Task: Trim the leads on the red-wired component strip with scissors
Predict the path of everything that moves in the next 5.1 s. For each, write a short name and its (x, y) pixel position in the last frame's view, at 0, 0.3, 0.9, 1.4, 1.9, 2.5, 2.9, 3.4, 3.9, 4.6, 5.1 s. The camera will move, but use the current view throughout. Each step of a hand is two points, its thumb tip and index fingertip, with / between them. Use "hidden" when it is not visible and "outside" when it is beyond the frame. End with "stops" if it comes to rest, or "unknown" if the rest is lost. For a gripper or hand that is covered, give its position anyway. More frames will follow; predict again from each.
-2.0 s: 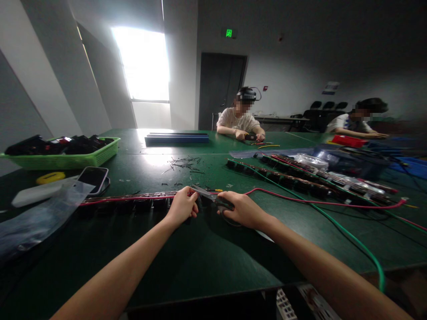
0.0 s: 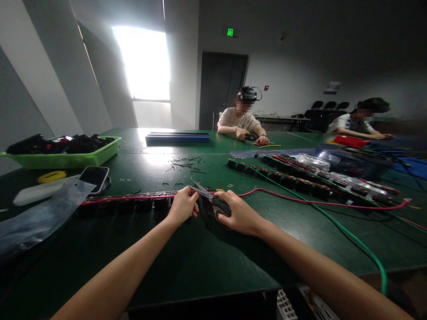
left hand: (200, 192)/(201, 194) (199, 192)/(200, 194) (201, 192)/(201, 194) (201, 191)/(200, 194) (201, 191)/(200, 194) (200, 191)/(201, 194) (200, 191)/(201, 194) (200, 192)/(200, 193) (198, 191)/(193, 189) stops

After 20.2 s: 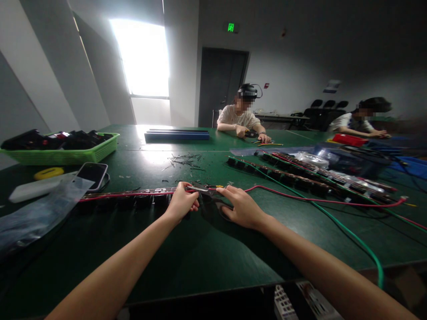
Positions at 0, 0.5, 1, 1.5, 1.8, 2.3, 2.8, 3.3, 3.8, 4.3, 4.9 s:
black-handled scissors: (211, 193) (211, 194) (218, 187) (212, 192) (212, 193) (211, 193) (211, 193) (211, 193) (211, 194) (218, 187) (212, 192)

